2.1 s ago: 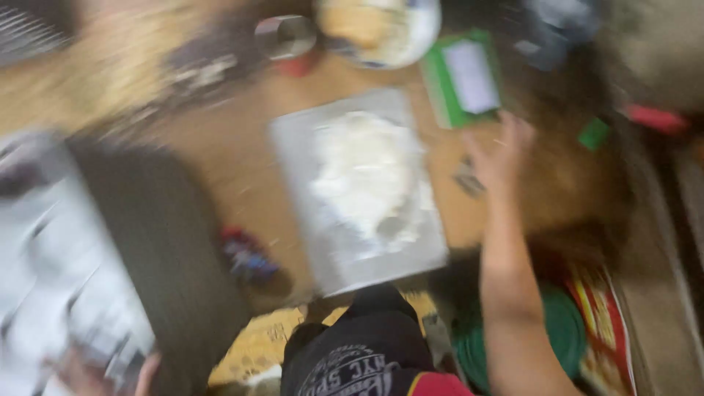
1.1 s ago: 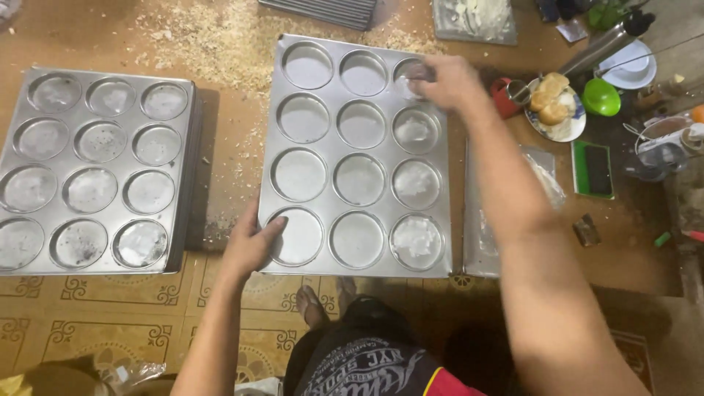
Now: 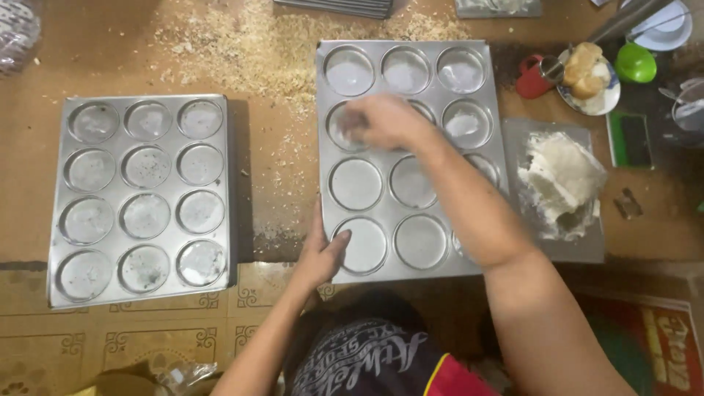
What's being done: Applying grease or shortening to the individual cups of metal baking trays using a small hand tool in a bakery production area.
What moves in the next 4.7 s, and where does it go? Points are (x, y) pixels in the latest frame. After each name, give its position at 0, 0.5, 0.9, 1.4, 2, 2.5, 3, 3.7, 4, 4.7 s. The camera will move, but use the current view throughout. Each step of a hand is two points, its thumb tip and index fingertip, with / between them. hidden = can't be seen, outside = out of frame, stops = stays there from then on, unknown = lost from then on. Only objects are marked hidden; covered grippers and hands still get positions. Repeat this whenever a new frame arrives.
twelve-cup metal baking tray: (411, 154) (402, 156) (405, 148) (412, 149) (412, 148) (416, 148) (293, 165) (142, 188) (160, 183) (142, 184)
small dark grease applicator: (352, 121) (395, 127) (559, 185) (541, 143) (355, 178) (418, 237) (462, 222) (494, 246) (601, 207) (546, 210)
red and gray rag: (467, 205) (467, 205) (467, 205) hidden hidden hidden hidden hidden hidden (462, 191)
left hand: (348, 233)/(319, 196) (346, 230)/(325, 208) (369, 225)/(329, 195) (356, 221)/(325, 195) (327, 221)/(320, 195) (339, 208)/(321, 186) (203, 181)/(183, 169) (70, 217)/(58, 214) (117, 206)/(111, 238) (292, 204)/(255, 191)
right hand: (349, 137)/(350, 125) (394, 136)/(397, 123) (571, 181)/(569, 176) (546, 146)/(556, 135) (358, 188)/(354, 173) (418, 260)/(409, 243) (459, 237)/(460, 213) (493, 256)/(496, 238) (605, 208)/(612, 202) (458, 195)/(464, 195)

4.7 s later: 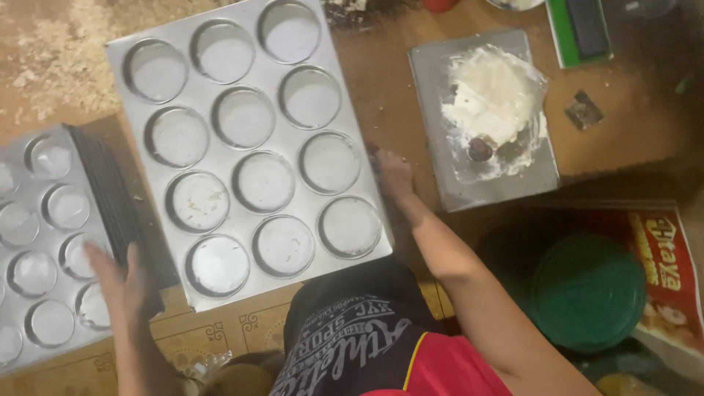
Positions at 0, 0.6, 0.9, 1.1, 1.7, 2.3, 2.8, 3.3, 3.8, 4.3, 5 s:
red and gray rag: (374, 157) (254, 135) (158, 160) (206, 147) (130, 200) (122, 205) (149, 252) (136, 268) (137, 266) (143, 196) (227, 226)
left hand: (132, 249)/(92, 244) (184, 183)/(144, 154) (179, 185)/(141, 158) (187, 190)/(142, 160) (198, 187)/(164, 167) (197, 227)/(158, 186) (181, 189)/(143, 158) (188, 188)/(146, 159) (186, 192)/(142, 156) (186, 195)/(138, 152) (184, 187)/(135, 154)
right hand: (375, 161)/(384, 158) (289, 142)/(292, 142) (218, 148)/(207, 140) (254, 144)/(245, 139) (175, 185)/(166, 175) (168, 192)/(175, 177) (206, 237)/(195, 229) (186, 243)/(177, 236) (174, 258)/(196, 252) (194, 193)/(186, 184) (272, 218)/(263, 211)

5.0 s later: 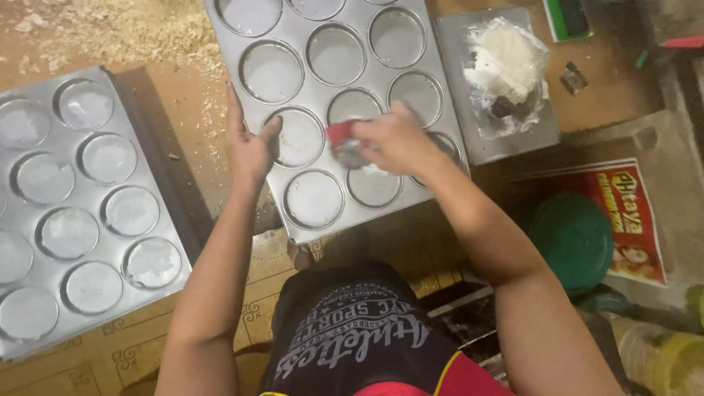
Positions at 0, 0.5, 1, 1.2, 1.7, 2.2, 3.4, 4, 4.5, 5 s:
twelve-cup metal baking tray: (345, 85) (346, 85) (344, 88) (342, 84) (341, 79) (343, 83) (343, 84) (343, 81) (276, 93) (195, 108)
red and gray rag: (348, 143) (341, 153) (327, 144) (369, 126) (248, 92) (276, 34) outside (216, 64) (490, 72) (454, 84)
left hand: (277, 118)/(228, 82) (280, 119)/(236, 89) (279, 117)/(234, 85) (275, 119)/(224, 91) (269, 123)/(235, 84) (278, 119)/(230, 88) (271, 120)/(239, 102) (276, 117)/(241, 98) unknown
right hand: (364, 149)/(359, 139) (359, 149)/(361, 149) (346, 150)/(346, 144) (388, 139)/(385, 135) (267, 102)/(263, 88) (287, 31)/(287, 22) outside (239, 65)/(232, 53) (493, 69)/(494, 71) (450, 93)/(443, 84)

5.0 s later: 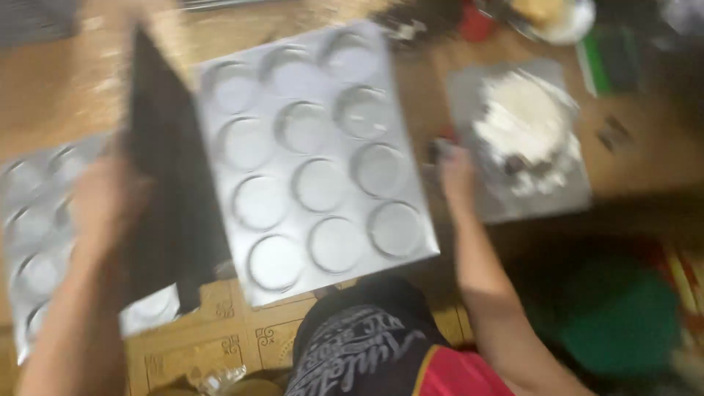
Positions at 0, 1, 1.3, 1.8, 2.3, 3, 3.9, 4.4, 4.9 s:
twelve-cup metal baking tray: (165, 181) (303, 157) (309, 163) (304, 158) (305, 167) (299, 165) (302, 155) (304, 164) (297, 162)
small dark grease applicator: (514, 164) (498, 150) (387, 228) (363, 163) (326, 61) (220, 49) (289, 132) (517, 155) (289, 187)
red and gray rag: (442, 152) (428, 186) (428, 186) (428, 186) (428, 186) (428, 186) (428, 186) (428, 186) hidden
left hand: (165, 181)/(142, 122) (234, 186)/(218, 170) (238, 195)/(209, 172) (235, 194)/(202, 172) (233, 198)/(203, 175) (231, 194)/(202, 166) (227, 193)/(194, 183) (246, 258)/(234, 234) (230, 257)/(219, 233)
right hand: (435, 162)/(432, 151) (480, 151)/(480, 143) (382, 242)/(373, 226) (359, 176)/(353, 163) (328, 64)/(321, 50) (229, 70)/(228, 51) (289, 147)/(294, 131) (502, 156)/(509, 149) (298, 198)/(295, 184)

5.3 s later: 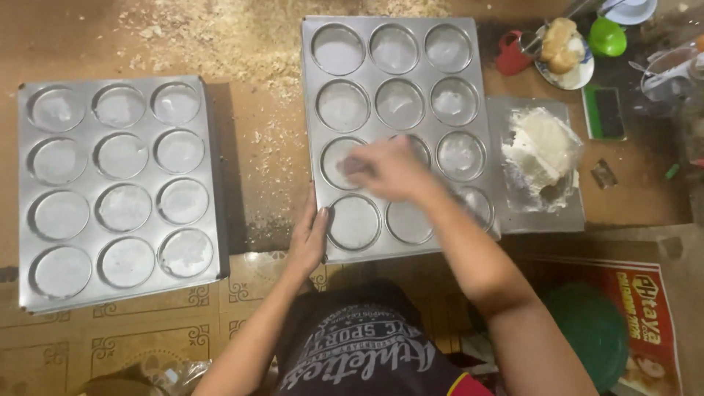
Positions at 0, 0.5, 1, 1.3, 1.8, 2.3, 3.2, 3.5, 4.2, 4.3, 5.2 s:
twelve-cup metal baking tray: (403, 132) (398, 134) (379, 131) (228, 157) (134, 199) (145, 177) (120, 193) stops
small dark grease applicator: (354, 166) (418, 231) (436, 92) (508, 156) (522, 204) (562, 159) (536, 180) (529, 185) stops
red and gray rag: hidden hidden hidden hidden hidden hidden (489, 168) (309, 193) (307, 121) (312, 123) (480, 110)
left hand: (323, 208)/(313, 182) (331, 209)/(319, 186) (324, 163)/(304, 162) (133, 191)/(108, 182) (31, 233)/(32, 237) (141, 218)/(153, 228) (371, 216)/(343, 193) (348, 223)/(329, 200) (340, 210)/(310, 176) (337, 209)/(308, 178) (360, 172)/(311, 148)
right hand: (358, 164)/(356, 148) (411, 255)/(401, 241) (433, 102)/(438, 88) (509, 161)/(510, 147) (516, 209)/(520, 194) (574, 161)/(578, 154) (503, 168)/(503, 166) (323, 198)/(318, 193) (315, 121)/(314, 111) (344, 129)/(338, 118) (500, 115)/(505, 105)

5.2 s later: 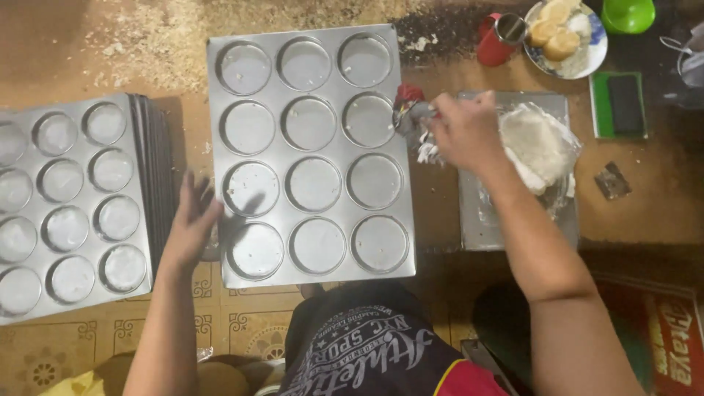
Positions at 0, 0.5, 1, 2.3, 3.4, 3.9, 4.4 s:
twelve-cup metal baking tray: (310, 153) (307, 153) (299, 160) (306, 151) (75, 148) (175, 146) (265, 144)
small dark grease applicator: (497, 197) (497, 197) (497, 197) (497, 197) (497, 197) (497, 197) (509, 170)
red and gray rag: (414, 117) (270, 78) (266, 123) (302, 77) (441, 188) (408, 173) (416, 192)
left hand: (232, 197)/(194, 169) (235, 171)/(212, 146) (222, 179)/(205, 152) (237, 173)/(217, 153) (35, 94)/(5, 68) unknown
right hand: (425, 125)/(428, 114) (271, 90)/(269, 79) (277, 122)/(277, 118) (314, 89)/(316, 84) (442, 188)/(442, 192) (405, 187)/(412, 176) (504, 176)/(513, 171)

